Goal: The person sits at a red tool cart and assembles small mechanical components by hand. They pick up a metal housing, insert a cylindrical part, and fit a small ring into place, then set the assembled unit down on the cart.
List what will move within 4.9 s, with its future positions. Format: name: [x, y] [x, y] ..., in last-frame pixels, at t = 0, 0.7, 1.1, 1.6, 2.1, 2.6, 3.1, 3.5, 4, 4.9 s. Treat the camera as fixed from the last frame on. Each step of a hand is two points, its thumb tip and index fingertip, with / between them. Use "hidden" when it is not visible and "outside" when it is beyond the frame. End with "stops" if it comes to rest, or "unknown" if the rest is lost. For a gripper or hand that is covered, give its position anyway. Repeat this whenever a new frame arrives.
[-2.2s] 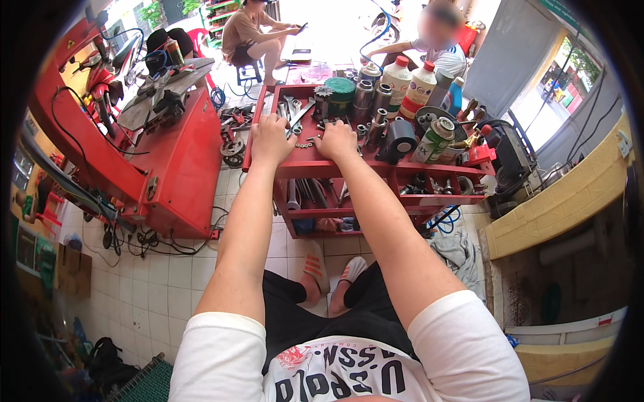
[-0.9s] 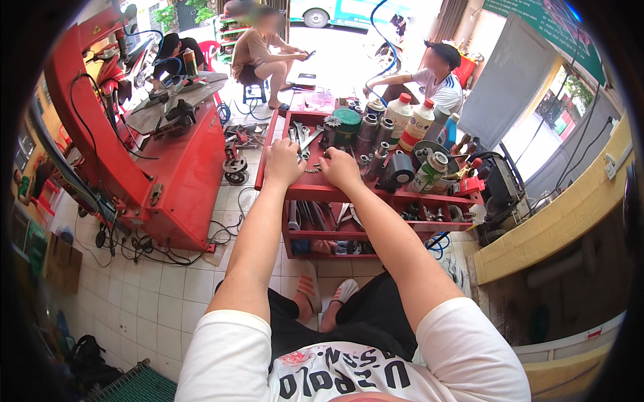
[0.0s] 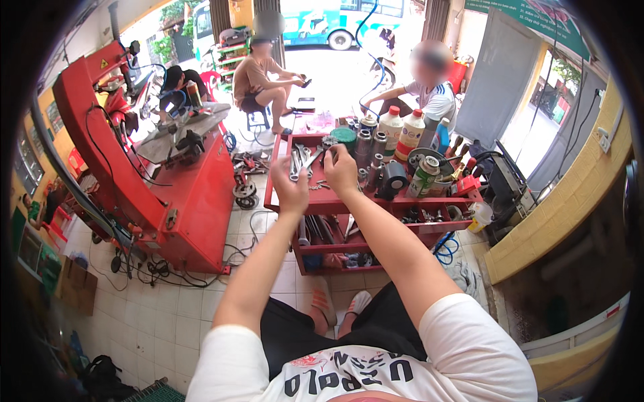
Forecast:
left hand: [301, 171]/[294, 162] [359, 215]/[370, 221] [276, 244]/[291, 245] [188, 269]/[195, 270] [228, 268]/[238, 269] [258, 265]/[266, 266] [250, 269]/[257, 269] [257, 265]/[264, 267] stops
right hand: [326, 152]/[331, 149] [237, 223]/[229, 201] [330, 277]/[324, 260] [406, 260]/[404, 253] [382, 267]/[376, 262] [360, 253]/[354, 253] [381, 265]/[376, 270] [374, 266]/[370, 270] [370, 267]/[366, 271] [370, 269]/[365, 272]

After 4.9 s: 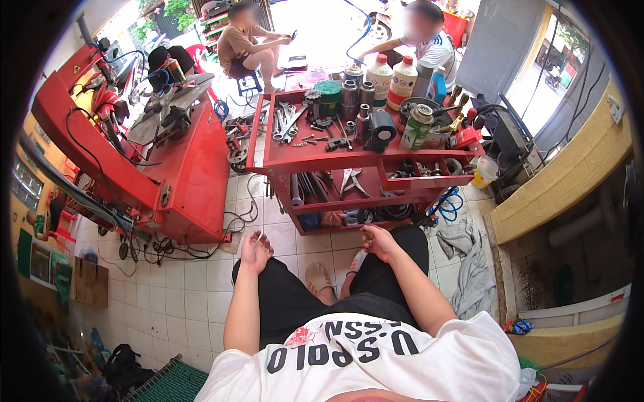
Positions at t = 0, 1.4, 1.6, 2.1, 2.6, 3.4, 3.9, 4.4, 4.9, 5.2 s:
left hand: [253, 232]/[259, 233] [254, 231]/[260, 232] [254, 232]/[260, 232] [254, 232]/[260, 232] [253, 236]/[258, 236] [262, 227]/[265, 222] [275, 132]/[260, 115] [285, 142]/[265, 122] [290, 142]/[268, 122] [290, 142]/[268, 123]
right hand: [366, 227]/[361, 230] [366, 226]/[362, 230] [366, 226]/[362, 230] [365, 227]/[361, 231] [356, 230]/[352, 235] [348, 231]/[346, 232] [304, 139]/[309, 130] [309, 138]/[317, 130] [312, 132]/[315, 127] [317, 136]/[319, 131]

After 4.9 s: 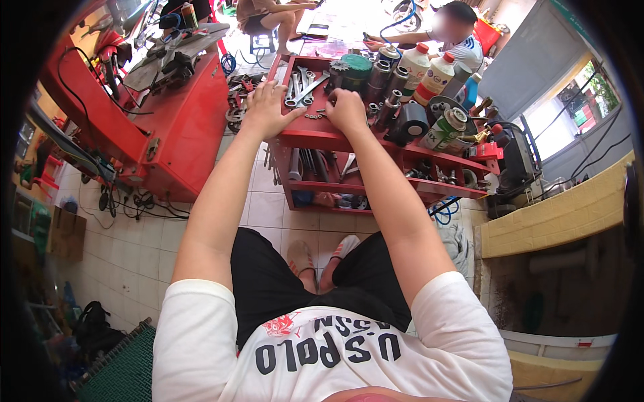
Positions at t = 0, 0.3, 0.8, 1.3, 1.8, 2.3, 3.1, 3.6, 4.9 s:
small metal bolt: hidden hidden hidden hidden [322, 111] [316, 114] [318, 99] [313, 101] [312, 101]
left hand: [304, 112]/[282, 86] [303, 112]/[282, 86] [303, 112]/[282, 86] [303, 112]/[281, 87] [302, 113]/[282, 89] [301, 114]/[283, 93] [317, 110]/[314, 96] [315, 108]/[313, 104] [309, 102]/[307, 98]
right hand: [327, 106]/[332, 101] [332, 111]/[335, 106] [334, 111]/[338, 108] [328, 113]/[331, 110] [323, 111]/[321, 111] [320, 119]/[317, 113] [325, 105]/[323, 98] [318, 105]/[316, 100] [316, 105]/[314, 103]

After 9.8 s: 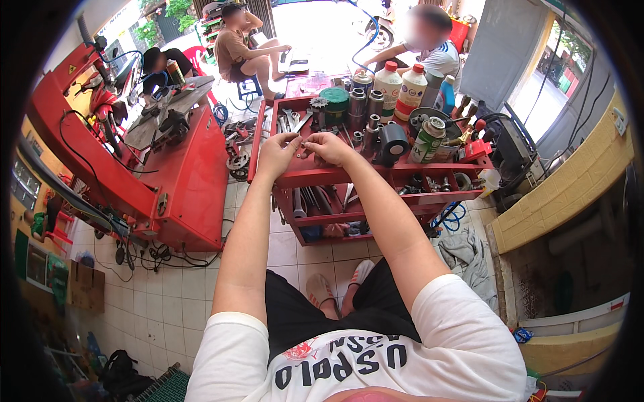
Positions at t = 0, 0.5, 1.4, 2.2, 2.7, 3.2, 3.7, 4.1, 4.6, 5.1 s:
left hand: [299, 141]/[298, 138] [298, 145]/[295, 132] [295, 143]/[280, 129] [296, 144]/[279, 129] [298, 144]/[277, 127] [298, 143]/[294, 141] [299, 142]/[294, 142] [299, 140]/[295, 142] [299, 139]/[293, 143] [296, 139]/[290, 143]

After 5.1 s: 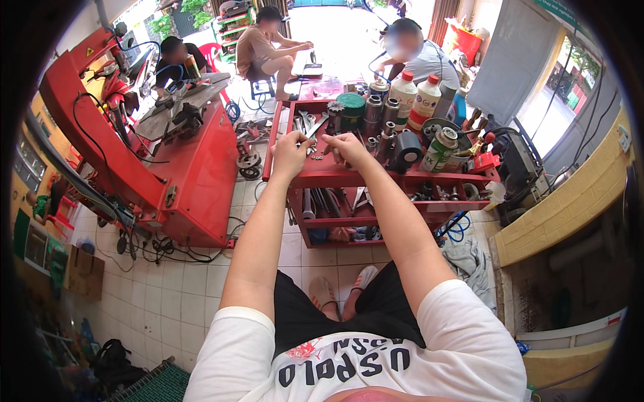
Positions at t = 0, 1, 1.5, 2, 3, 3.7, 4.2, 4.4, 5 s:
left hand: [312, 141]/[306, 145] [311, 140]/[306, 142] [311, 144]/[304, 133] [312, 144]/[304, 135] [310, 145]/[298, 136] [317, 147]/[311, 140] [320, 151]/[312, 141] stops

